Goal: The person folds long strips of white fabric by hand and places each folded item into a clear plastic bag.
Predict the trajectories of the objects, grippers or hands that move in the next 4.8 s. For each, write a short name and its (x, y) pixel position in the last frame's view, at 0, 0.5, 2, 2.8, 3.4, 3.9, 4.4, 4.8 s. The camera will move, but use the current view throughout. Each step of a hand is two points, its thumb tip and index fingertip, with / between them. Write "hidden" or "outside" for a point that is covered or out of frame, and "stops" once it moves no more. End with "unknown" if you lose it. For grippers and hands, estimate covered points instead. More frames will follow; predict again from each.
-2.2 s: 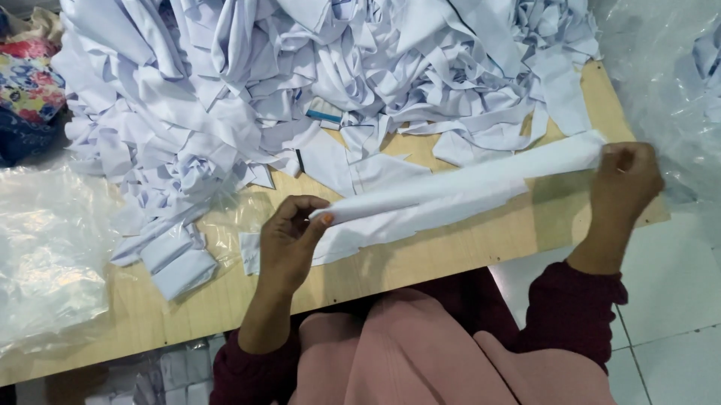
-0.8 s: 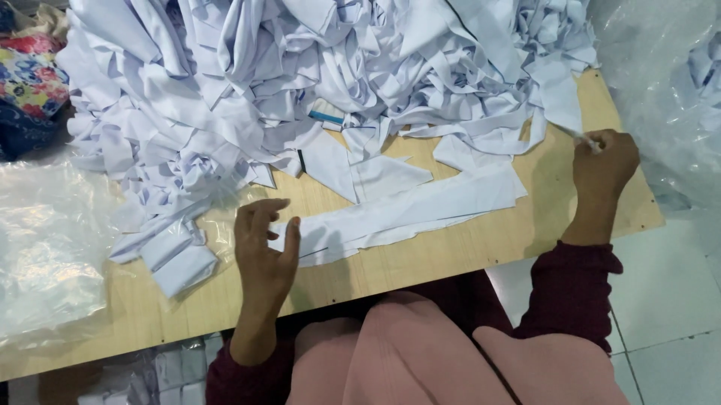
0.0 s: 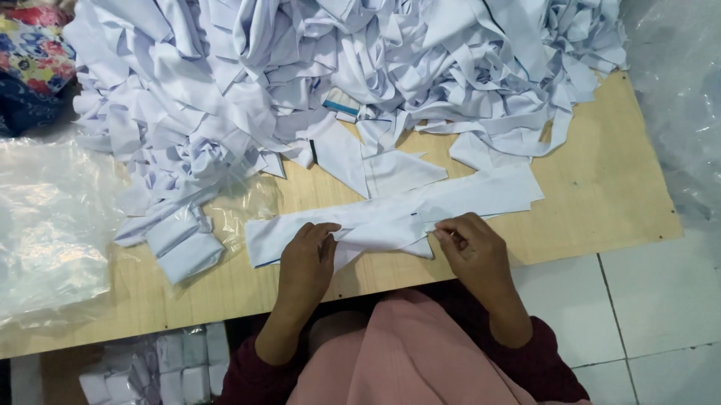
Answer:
stack of white fabric strips: (389, 210) (389, 210) (389, 210) (375, 226) (362, 225) (307, 238) (337, 235) (354, 228)
white fabric strip: (383, 233) (378, 228) (381, 215) (384, 214) (381, 219) hidden hidden hidden
left hand: (330, 238)/(337, 233) (324, 241)/(329, 235) (246, 234)/(235, 229) (255, 243)/(250, 248) (289, 240)/(285, 236) (295, 244)/(283, 236) (298, 248)/(291, 233) (311, 239)/(297, 230)
right hand: (434, 233)/(434, 229) (435, 232)/(436, 230) (526, 187)/(532, 174) (518, 191)/(525, 192) (479, 191)/(485, 189) (377, 216)/(376, 207) (422, 221)/(433, 214) (433, 208)/(446, 187)

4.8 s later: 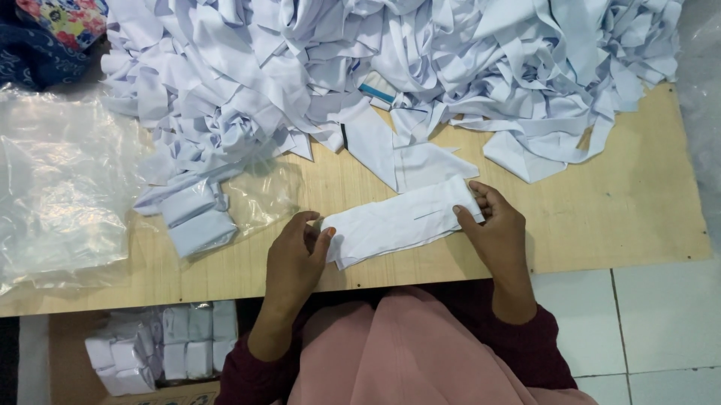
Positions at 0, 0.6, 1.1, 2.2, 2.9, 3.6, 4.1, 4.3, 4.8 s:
stack of white fabric strips: (397, 222) (410, 216) (390, 223) (377, 233) (356, 222) (341, 217) (331, 213) (320, 212) (328, 199)
left hand: (330, 227)/(316, 216) (344, 232)/(342, 225) (306, 241)/(323, 237) (352, 220)/(353, 215) (363, 255)/(354, 241) (331, 233)/(329, 228) (326, 231)/(313, 220) (306, 230)/(299, 225) (335, 221)/(303, 196)
right hand: (457, 207)/(471, 187) (478, 207)/(477, 199) (464, 231)/(451, 234) (431, 256)/(404, 250) (396, 253)/(379, 231) (359, 218)/(347, 197) (345, 215)/(339, 205) (327, 201)/(325, 193) (336, 210)/(334, 198)

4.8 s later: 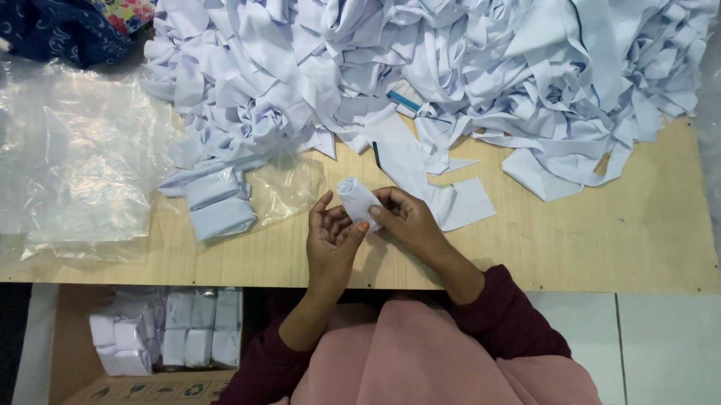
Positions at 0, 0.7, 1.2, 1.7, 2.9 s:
stack of white fabric strips: (359, 202) (364, 231) (365, 234) (380, 205) (370, 205)
clear plastic bag with folded fabric: (248, 198) (248, 198) (248, 198) (245, 201) (319, 209)
left hand: (366, 224)/(334, 197) (362, 243)/(353, 214) (364, 247)/(355, 209) (315, 190)/(303, 194) (368, 216)/(368, 209)
right hand: (366, 214)/(364, 202) (371, 238)/(363, 211) (364, 242)/(360, 219) (386, 209)/(389, 190) (377, 217)/(382, 197)

